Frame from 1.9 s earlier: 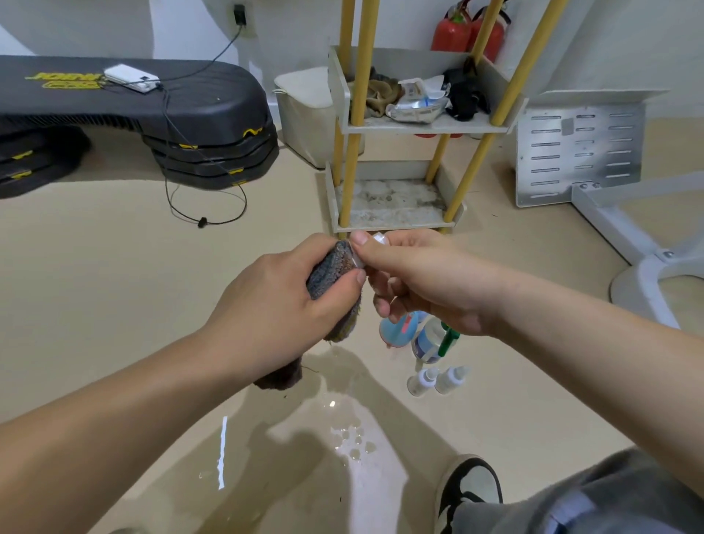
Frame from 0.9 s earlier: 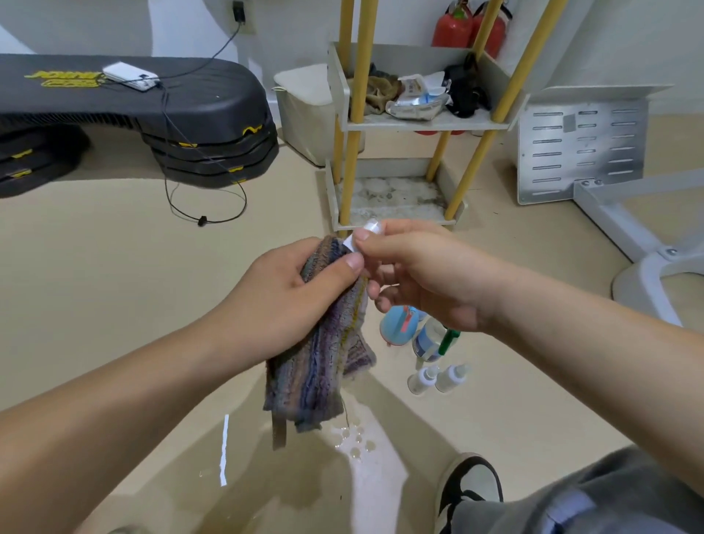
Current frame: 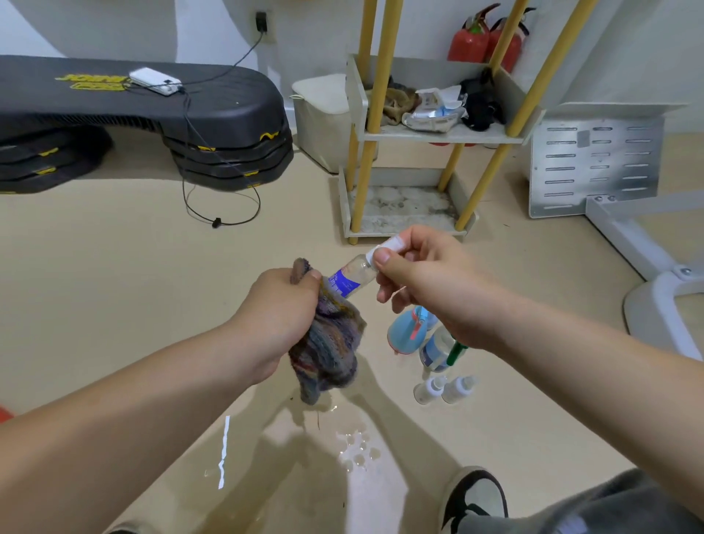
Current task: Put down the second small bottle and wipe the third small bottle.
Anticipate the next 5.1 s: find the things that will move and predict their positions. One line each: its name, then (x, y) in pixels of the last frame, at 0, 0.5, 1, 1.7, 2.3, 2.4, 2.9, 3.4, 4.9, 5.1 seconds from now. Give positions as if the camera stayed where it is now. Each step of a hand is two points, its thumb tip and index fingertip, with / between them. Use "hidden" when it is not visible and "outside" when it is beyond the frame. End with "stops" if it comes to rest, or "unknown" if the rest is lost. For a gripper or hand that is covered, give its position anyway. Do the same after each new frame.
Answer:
striped gray rag: (328, 339) (356, 351) (314, 334) (318, 301) (320, 291) (316, 286) (317, 286) (331, 266) (287, 391) (294, 383)
small clear spray bottle with purple label: (356, 272) (375, 258) hidden hidden hidden (360, 327) (354, 282) (376, 255) (374, 344) (391, 354)
left hand: (313, 269)/(325, 296) (377, 293)/(390, 280) (325, 227)/(330, 274) (280, 226)/(303, 238) (281, 210)/(293, 235) (280, 211)/(293, 239) (309, 223)/(319, 227) (329, 217)/(374, 231) (310, 337)/(298, 342) (313, 355)/(305, 359)
right hand: (378, 254)/(382, 261) (363, 269)/(380, 286) (358, 279)/(350, 303) (330, 348)/(328, 325) (354, 292)/(336, 317) (355, 302)/(334, 323) (347, 317)/(342, 313) (354, 280)/(369, 263) (382, 327)/(394, 331) (403, 345)/(407, 342)

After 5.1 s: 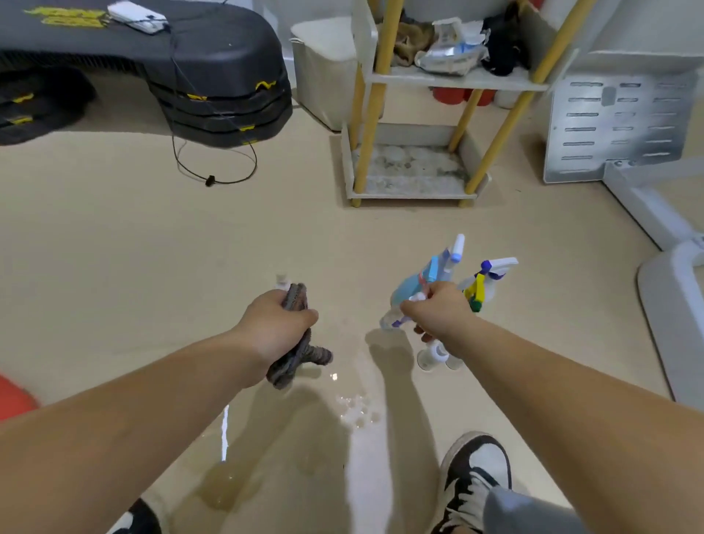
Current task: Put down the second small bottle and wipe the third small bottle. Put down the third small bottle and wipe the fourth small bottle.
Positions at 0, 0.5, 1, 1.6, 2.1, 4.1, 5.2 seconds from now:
striped gray rag: (293, 344) (308, 356) (293, 356) (251, 321) (247, 315) (325, 228) (312, 265)
small clear spray bottle with purple label: (397, 316) (406, 328) stops
small white spray bottle: (282, 283) (282, 283) (282, 283) (282, 283) (281, 286) (319, 301) (338, 248)
left hand: (314, 314)/(305, 319) (316, 327)/(306, 337) (303, 324)/(291, 331) (244, 293)/(240, 297) (243, 281)/(232, 286) (332, 173)/(339, 188) (320, 177)/(338, 217)
right hand: (410, 307)/(415, 304) (412, 325)/(415, 319) (380, 314)/(387, 313) (281, 296)/(296, 277) (278, 289)/(281, 284) (328, 249)/(328, 260) (313, 262)/(349, 247)

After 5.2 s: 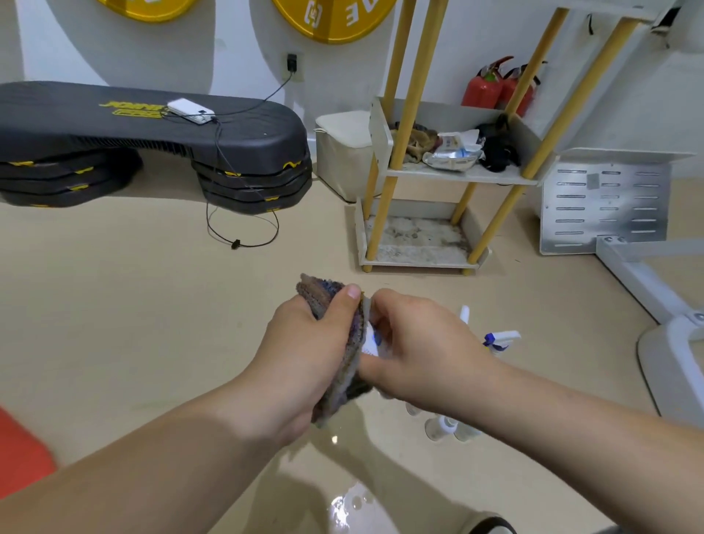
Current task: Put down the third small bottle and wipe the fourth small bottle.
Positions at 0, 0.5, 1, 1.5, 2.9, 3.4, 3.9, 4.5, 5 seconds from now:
striped gray rag: (347, 352) (344, 336) (344, 365) (325, 315) (343, 290) (311, 305) (347, 315) (332, 360) (326, 387)
small white spray bottle: (370, 341) (387, 347) (373, 340) (374, 313) (378, 303) (385, 303) (355, 333) (358, 258) (354, 315)
left hand: (356, 282)/(368, 312) (349, 269)/(378, 296) (368, 292)/(369, 328) (323, 250)/(347, 275) (342, 297)/(360, 292) (290, 229)/(309, 267) (353, 276)/(369, 254) (339, 280)/(359, 297) (364, 280)/(372, 298)
right hand: (348, 350)/(377, 338) (374, 315)/(344, 329) (355, 344)/(385, 326) (379, 303)/(356, 304) (360, 321)/(376, 295) (366, 293)/(383, 292) (363, 313)/(355, 297) (353, 272)/(348, 300) (376, 255)/(389, 287)

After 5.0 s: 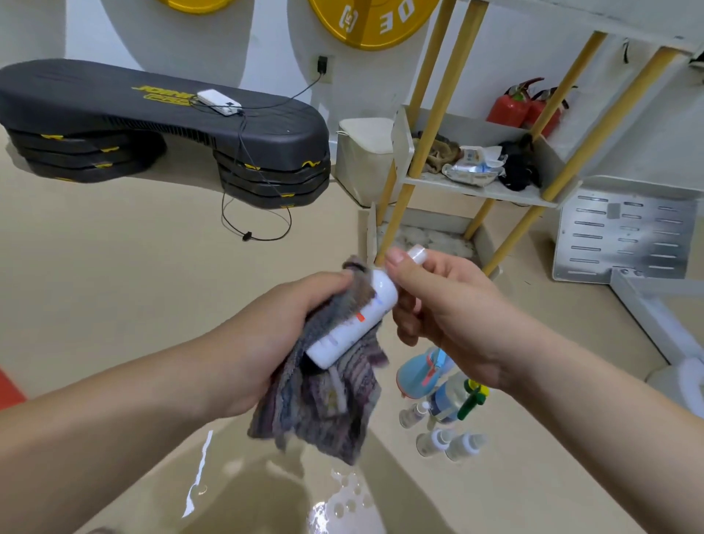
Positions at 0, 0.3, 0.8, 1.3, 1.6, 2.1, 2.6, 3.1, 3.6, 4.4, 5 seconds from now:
striped gray rag: (321, 385) (324, 381) (314, 370) (317, 368) (320, 385) (303, 396) (314, 399) (332, 273) (349, 293) (327, 456) (343, 487)
small white spray bottle: (357, 316) (340, 346) (347, 318) (353, 319) (342, 316) (332, 327) (332, 319) (347, 328) (342, 367) (390, 366) (424, 455)
left hand: (371, 282)/(377, 301) (378, 291)/(386, 304) (367, 291)/(382, 299) (358, 286)/(374, 298) (349, 275)/(374, 305) (341, 279)/(379, 298) (329, 276)/(361, 318) (319, 244)/(360, 289) (339, 258)/(351, 304) (338, 382)/(343, 411) (380, 440)/(363, 462)
right hand: (386, 257)/(395, 292) (377, 266)/(390, 301) (383, 257)/(402, 279) (381, 258)/(400, 293) (380, 275)/(371, 284) (369, 300)/(352, 297) (358, 302)/(356, 307) (354, 292)/(355, 294) (349, 306)/(347, 305) (417, 342)/(410, 346) (427, 443)/(430, 447)

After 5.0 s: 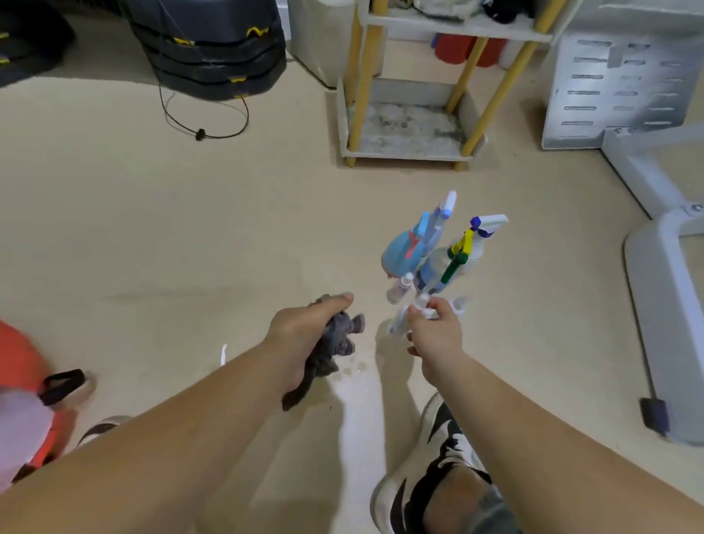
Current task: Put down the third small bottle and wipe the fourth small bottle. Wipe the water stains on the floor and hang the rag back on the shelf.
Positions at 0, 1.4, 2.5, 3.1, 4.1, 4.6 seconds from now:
striped gray rag: (328, 344) (331, 354) (333, 324) (233, 297) (235, 395) (313, 373)
small white spray bottle: (409, 317) (419, 341) stops
left hand: (359, 298)/(346, 321) (316, 340)/(323, 306) (355, 370)/(366, 339) (270, 324)/(266, 296) (229, 425)/(234, 384) (311, 427)/(334, 400)
right hand: (411, 304)/(414, 306) (351, 365)/(351, 367) (362, 310)/(358, 313) (281, 308)/(279, 316) (289, 381)/(279, 387) (326, 350)/(324, 354)

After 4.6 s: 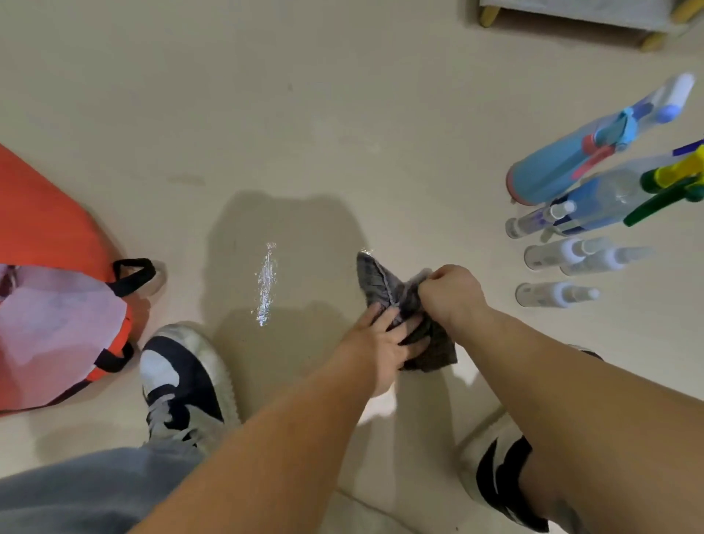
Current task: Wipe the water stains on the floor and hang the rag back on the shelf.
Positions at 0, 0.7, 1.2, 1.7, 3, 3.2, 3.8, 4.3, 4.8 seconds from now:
striped gray rag: (405, 308) (418, 245) (324, 275) (392, 295) outside outside hidden hidden hidden
left hand: (394, 365)/(421, 340) (390, 279)/(415, 255) (347, 327)/(355, 290) (400, 260)/(404, 265) outside outside unknown
right hand: (431, 286)/(425, 290) (432, 263)/(429, 262) (401, 272)/(397, 281) (436, 304)/(422, 263) unknown

